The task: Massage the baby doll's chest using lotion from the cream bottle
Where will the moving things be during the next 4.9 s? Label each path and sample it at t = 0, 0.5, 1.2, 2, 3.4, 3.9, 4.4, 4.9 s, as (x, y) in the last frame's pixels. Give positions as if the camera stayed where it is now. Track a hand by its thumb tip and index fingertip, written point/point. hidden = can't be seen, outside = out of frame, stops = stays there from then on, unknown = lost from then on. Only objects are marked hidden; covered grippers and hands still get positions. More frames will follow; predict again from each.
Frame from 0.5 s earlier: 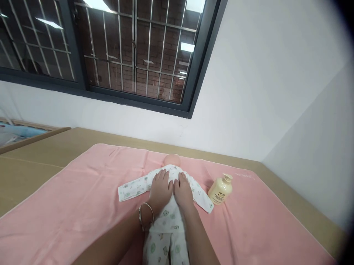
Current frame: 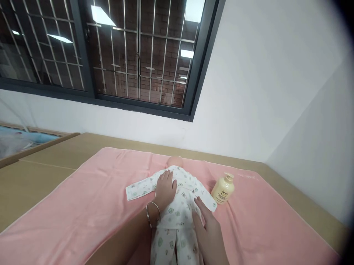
right hand: (195, 211)/(194, 199) (180, 179)/(177, 172) (179, 183)/(177, 174) (180, 180)/(179, 173) (180, 179)/(179, 170) (180, 182)/(177, 172) (178, 182)/(176, 172) (176, 183)/(177, 171)

